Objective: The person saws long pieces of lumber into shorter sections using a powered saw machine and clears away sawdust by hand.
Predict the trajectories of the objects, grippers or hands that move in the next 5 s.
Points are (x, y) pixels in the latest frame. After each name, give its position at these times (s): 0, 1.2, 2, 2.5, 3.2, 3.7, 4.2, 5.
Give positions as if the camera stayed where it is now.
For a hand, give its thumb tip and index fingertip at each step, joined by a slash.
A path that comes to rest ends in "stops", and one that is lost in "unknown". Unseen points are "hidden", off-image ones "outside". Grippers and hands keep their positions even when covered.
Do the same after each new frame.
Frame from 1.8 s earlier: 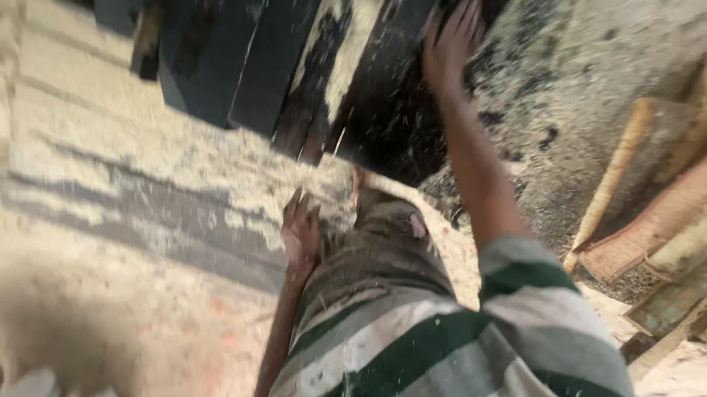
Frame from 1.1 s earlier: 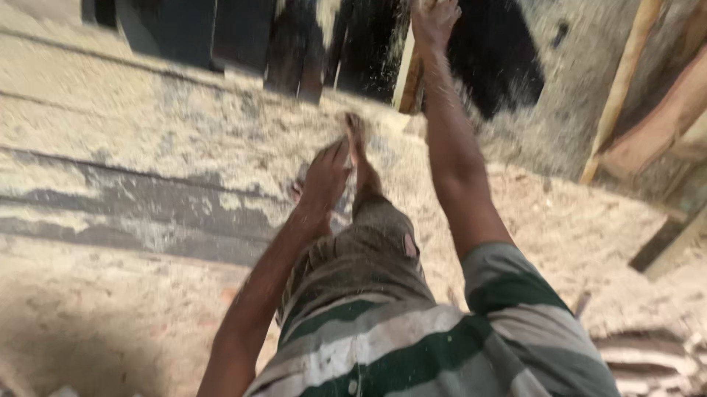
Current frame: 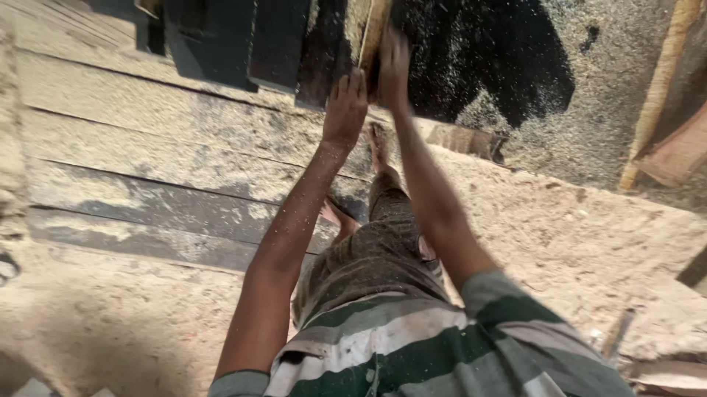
reddish-brown wood slab: (676, 152) (676, 152) (655, 147) (627, 120) (423, 146) (392, 148) (383, 124) (381, 109)
left hand: (356, 100)/(365, 73) (354, 199)/(346, 176) (368, 75)/(371, 80) (396, 138)/(384, 127) (378, 189)/(391, 196) (369, 207)/(362, 203) (366, 183)/(361, 188) (375, 178)/(368, 148)
right hand: (382, 37)/(388, 17) (422, 2)/outside (602, 159)/(644, 170) (541, 134)/(552, 128) (405, 215)/(417, 201) (385, 163)/(410, 139) (381, 131)/(409, 109) (400, 141)/(408, 124)

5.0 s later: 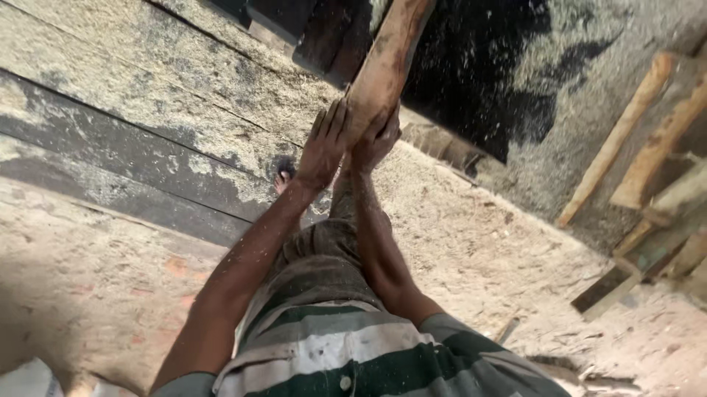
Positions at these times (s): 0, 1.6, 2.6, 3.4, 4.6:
reddish-brown wood slab: (387, 66) hidden (350, 144) (387, 64) hidden
left hand: (346, 141)/(350, 107) (330, 194)/(326, 178) (312, 202)/(312, 195) (347, 135)/(332, 104) (318, 175)/(324, 164)
right hand: (384, 112)/(396, 98) (514, 103)/(557, 118) (327, 169)/(335, 151) (381, 83)/(407, 65) unknown

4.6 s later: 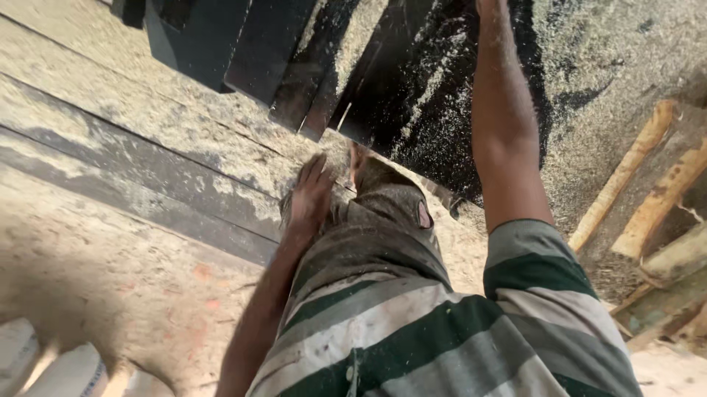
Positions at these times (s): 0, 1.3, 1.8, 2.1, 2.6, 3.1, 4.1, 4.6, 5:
reddish-brown wood slab: hidden (381, 109) (363, 81) (373, 72) (389, 59) hidden hidden hidden hidden
thin yellowish log: (622, 174) (622, 174) (622, 174) (622, 174) (622, 174) (622, 174) (628, 181) (592, 194) (475, 170)
left hand: (325, 181)/(330, 171) (347, 201)/(340, 183) (330, 141)/(329, 165) (351, 131)/(340, 123) (292, 224)/(276, 216) (290, 219)/(283, 214) (323, 167)/(310, 164) (436, 189)/(408, 176) (372, 222)/(355, 186)

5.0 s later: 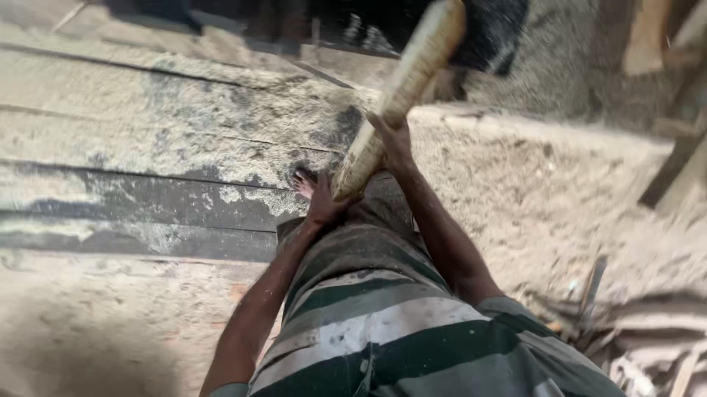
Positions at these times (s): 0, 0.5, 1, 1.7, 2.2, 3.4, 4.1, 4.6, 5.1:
thin yellowish log: (400, 97) (289, 49) (302, 33) (308, 8) outside hidden hidden outside (414, 28)
left hand: (358, 193)/(330, 166) (311, 117)/(296, 129) (314, 88)/(280, 121) (308, 92)/(300, 64) (316, 20)/outside (284, 202)/(277, 204) (272, 197)/(272, 202) (279, 210)/(273, 210) (290, 227)/(281, 229)
right hand: (368, 116)/(379, 106) (285, 50)/(315, 32) (293, 1)/outside (329, 42)/(324, 25) outside (387, 92)/(406, 67) (396, 83)/(398, 79) (415, 63)/(420, 62) (397, 39)/(445, 15)

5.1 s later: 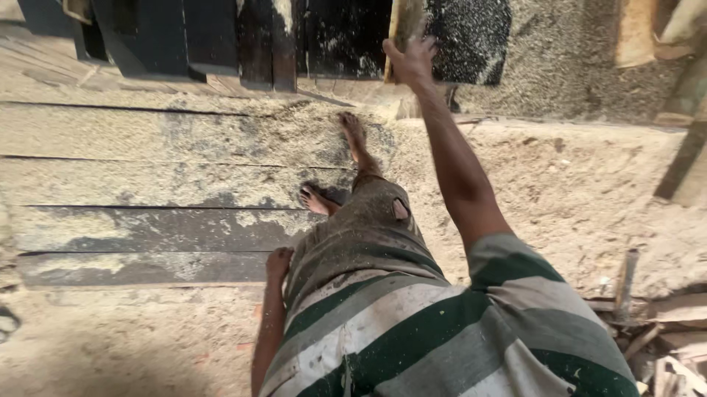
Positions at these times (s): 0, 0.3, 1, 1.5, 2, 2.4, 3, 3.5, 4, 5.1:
thin yellowish log: (404, 33) (422, 96) (347, 108) (315, 52) hidden hidden hidden hidden hidden hidden
thick pale log: (685, 22) (685, 22) (685, 22) (685, 22) (685, 22) (685, 22) (685, 22) outside outside outside
left hand: (296, 242)/(289, 244) (327, 177)/(300, 155) (341, 109)/(348, 108) (311, 109)/(324, 113) (319, 226)/(312, 226) (286, 213)/(278, 228) (348, 143)/(341, 134) (377, 127)/(370, 114) (355, 144)/(344, 136) (313, 90)/(327, 92)
right hand: (388, 46)/(436, 16) (444, 125)/(418, 96) (371, 155)/(379, 138) (330, 64)/(339, 45) unknown

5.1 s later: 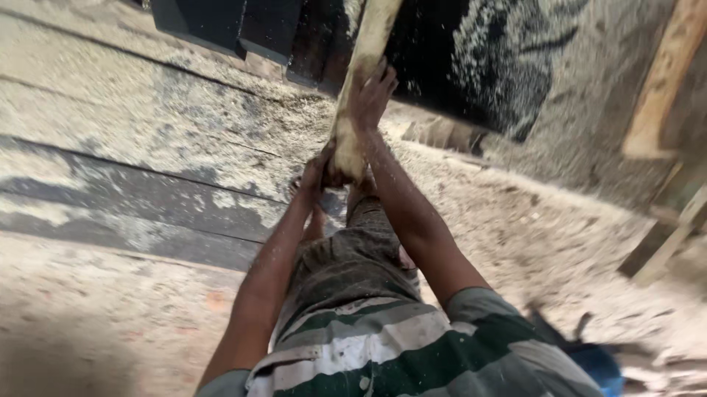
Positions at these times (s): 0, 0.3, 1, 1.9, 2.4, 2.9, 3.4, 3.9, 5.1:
thick pale log: (362, 83) (363, 52) (394, 39) (390, 14) outside (408, 23) (418, 53) (427, 80) (346, 55)
left hand: (328, 147)/(338, 149) (336, 113)/(329, 115) (361, 154)/(363, 132) (333, 98)/(353, 70) (283, 267)/(272, 274) (279, 204)/(269, 199) (285, 199)/(274, 193) (307, 210)/(299, 195) (350, 124)/(305, 114)
right hand: (356, 69)/(385, 59) (366, 22)/(391, 13) (384, 123)/(390, 109) (423, 60)/(435, 41) (427, 121)/(447, 101) (425, 109)/(444, 89) (445, 87)/(454, 79) (430, 20)/(472, 12) (347, 24)/(366, 8)

